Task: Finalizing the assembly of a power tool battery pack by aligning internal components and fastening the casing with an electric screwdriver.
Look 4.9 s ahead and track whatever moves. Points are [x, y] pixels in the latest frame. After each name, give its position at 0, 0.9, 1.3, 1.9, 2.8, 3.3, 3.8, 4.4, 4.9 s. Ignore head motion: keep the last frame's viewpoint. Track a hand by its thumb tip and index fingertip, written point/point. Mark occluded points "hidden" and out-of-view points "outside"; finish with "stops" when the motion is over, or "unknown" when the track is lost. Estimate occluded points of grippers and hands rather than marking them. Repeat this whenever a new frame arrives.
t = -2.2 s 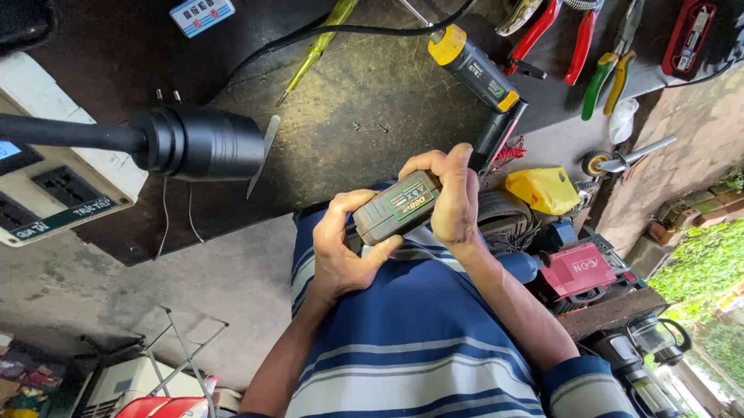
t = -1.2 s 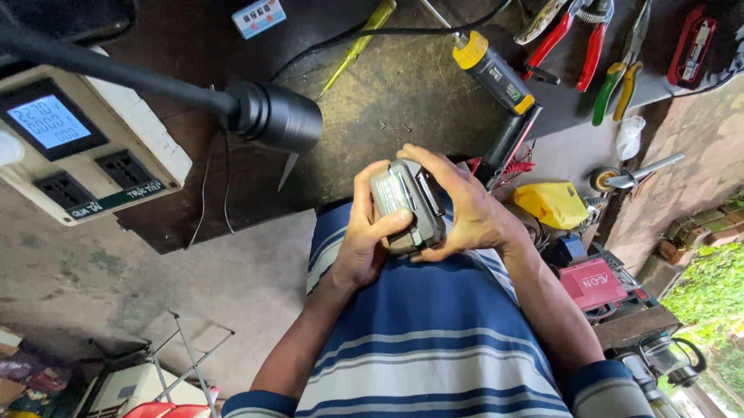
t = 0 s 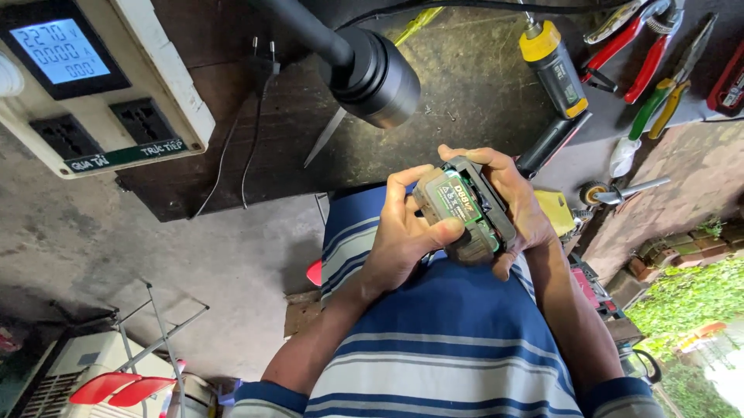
grey power tool battery pack: [463, 211] [448, 213] [449, 212] [451, 220] [456, 210] [457, 208] [483, 204] [485, 201] [479, 200]
left hand: [458, 226]/[431, 169] [428, 207]/[423, 183] [432, 200]/[428, 184] [459, 243]/[432, 170] [447, 239]/[434, 159] [445, 238]/[432, 158] [487, 235]/[454, 160] [488, 241]/[456, 142] [494, 234]/[453, 147]
right hand: [499, 279]/[468, 153] [513, 272]/[452, 157] [503, 246]/[446, 159] [467, 289]/[455, 158] [479, 272]/[481, 149] [480, 271]/[481, 144] [519, 259]/[498, 135] [524, 238]/[505, 130] [507, 206]/[486, 142]

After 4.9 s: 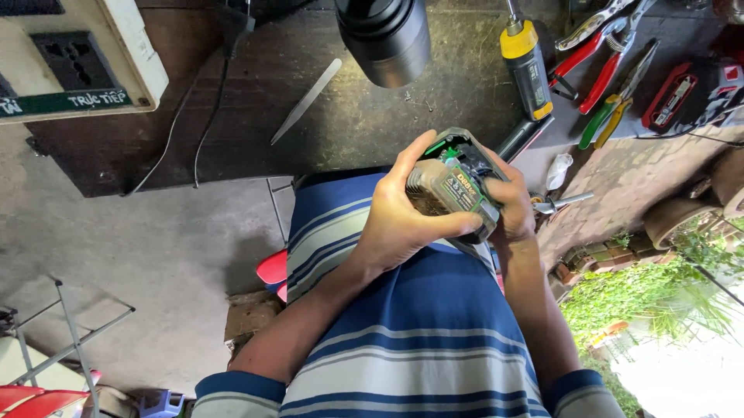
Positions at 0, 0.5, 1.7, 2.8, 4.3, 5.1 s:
grey power tool battery pack: [456, 188] [452, 178] [446, 173] [438, 196] [414, 198] [409, 194]
left hand: [474, 220]/[432, 134] [469, 218]/[419, 123] [449, 210]/[414, 112] [447, 211]/[457, 137] [419, 202]/[415, 141] [416, 194]/[403, 138]
right hand: [485, 194]/[463, 133] [476, 158]/[476, 136] [493, 200]/[472, 148] [445, 261]/[485, 138] [415, 257]/[446, 158] [409, 249]/[433, 153]

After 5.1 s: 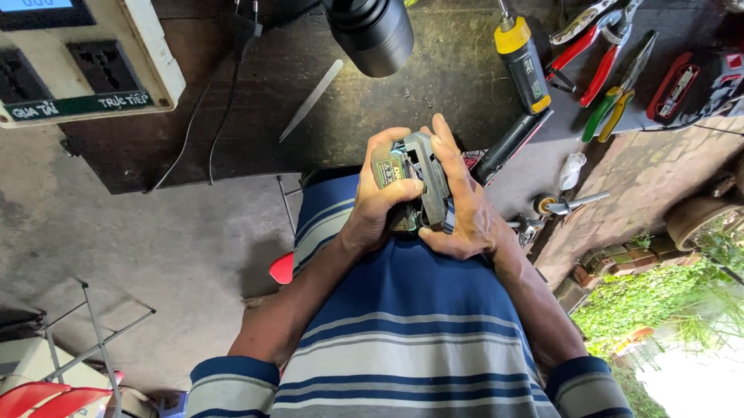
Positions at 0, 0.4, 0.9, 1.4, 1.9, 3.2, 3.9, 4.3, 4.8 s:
grey power tool battery pack: [410, 183] [404, 187] [414, 187] [424, 187] [430, 190] [439, 182] [440, 186] stops
left hand: [417, 183]/[405, 131] [399, 175]/[399, 138] [390, 151]/[411, 130] [406, 145]/[427, 131] [412, 149]/[435, 136] [438, 128]/[435, 132] [441, 140]/[434, 139] stops
right hand: [411, 236]/[431, 143] [417, 253]/[425, 148] [427, 248]/[438, 141] [423, 241]/[446, 139] [424, 246]/[451, 139] [433, 241]/[460, 131] [431, 248]/[461, 137] [442, 250]/[470, 140] [442, 252]/[467, 141]

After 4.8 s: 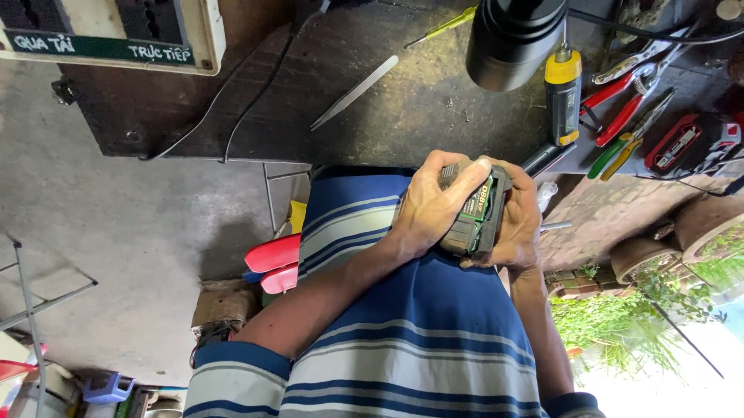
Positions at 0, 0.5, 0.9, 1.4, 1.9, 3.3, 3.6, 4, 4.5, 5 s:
grey power tool battery pack: [475, 210] [468, 204] [469, 200] [460, 192] [455, 177] [449, 167] stops
left hand: [493, 164]/[469, 161] [483, 158]/[473, 157] [493, 190]/[467, 154] [482, 192]/[465, 144] [476, 179]/[445, 128] [472, 180]/[425, 122] [481, 188]/[433, 124] [486, 192]/[436, 126] [468, 178]/[427, 124] [481, 180]/[433, 125]
right hand: [461, 271]/[502, 164] [450, 266]/[498, 159] [456, 264]/[497, 154] [454, 251]/[500, 139] [458, 227]/[493, 152] [478, 201]/[487, 173] [483, 195]/[495, 169] [482, 200]/[493, 175] [482, 221]/[487, 183] [479, 199]/[495, 174]

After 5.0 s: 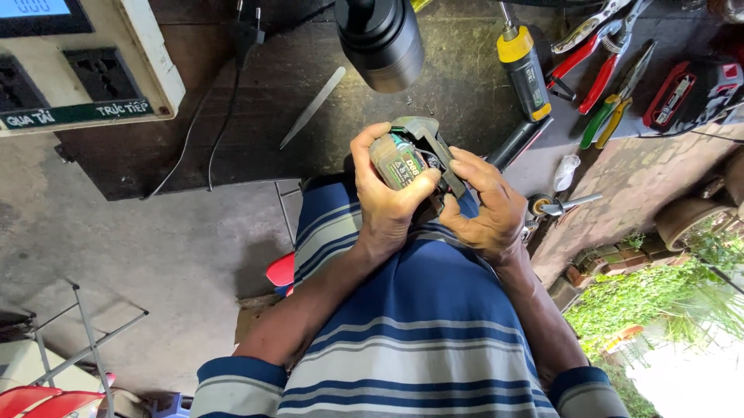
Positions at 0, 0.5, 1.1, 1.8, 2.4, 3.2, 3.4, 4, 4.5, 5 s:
grey power tool battery pack: [414, 164] [410, 163] [407, 170] [406, 177] [420, 190] [422, 197] [425, 199] [434, 207] [435, 197] [452, 182]
left hand: [439, 171]/[387, 125] [438, 164]/[385, 120] [428, 169]/[386, 127] [401, 164]/[392, 132] [441, 177]/[419, 137] [412, 159]/[419, 145] [417, 160]/[425, 143] [451, 225]/[419, 122] [454, 212]/[415, 111] [446, 218]/[429, 168]
right hand: [444, 189]/[454, 162] [441, 185]/[449, 165] [432, 232]/[442, 180] [431, 225]/[438, 195] [428, 235]/[447, 147] [415, 253]/[432, 147] [416, 256]/[435, 148] [505, 234]/[422, 169] [486, 145]/[408, 169] [527, 119]/[442, 145]

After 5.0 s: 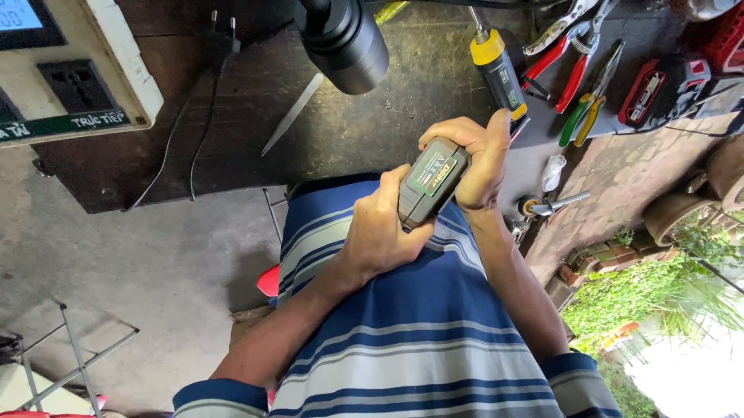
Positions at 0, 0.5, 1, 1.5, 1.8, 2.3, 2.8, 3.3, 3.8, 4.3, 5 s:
grey power tool battery pack: [432, 182] [428, 186] [425, 186] [423, 181] [403, 158] [441, 161] [409, 137] [407, 121] [414, 112] stops
left hand: [429, 218]/[410, 170] [424, 216]/[412, 171] [424, 216]/[408, 175] [424, 210]/[405, 174] [406, 193]/[385, 152] [446, 206]/[397, 161] [415, 164]/[382, 74] [406, 129]/[377, 57] [412, 117]/[378, 55] [417, 116]/[391, 48] [415, 111]/[384, 51]
right hand: [499, 117]/[421, 147] [467, 155]/[410, 144] [467, 123]/[417, 151] [469, 118]/[416, 148] [447, 174]/[446, 85] [457, 146]/[422, 89] [439, 113]/[433, 63] [433, 122]/[430, 85] [441, 96]/[436, 65] [451, 80]/[435, 80] [470, 79]/[440, 78]

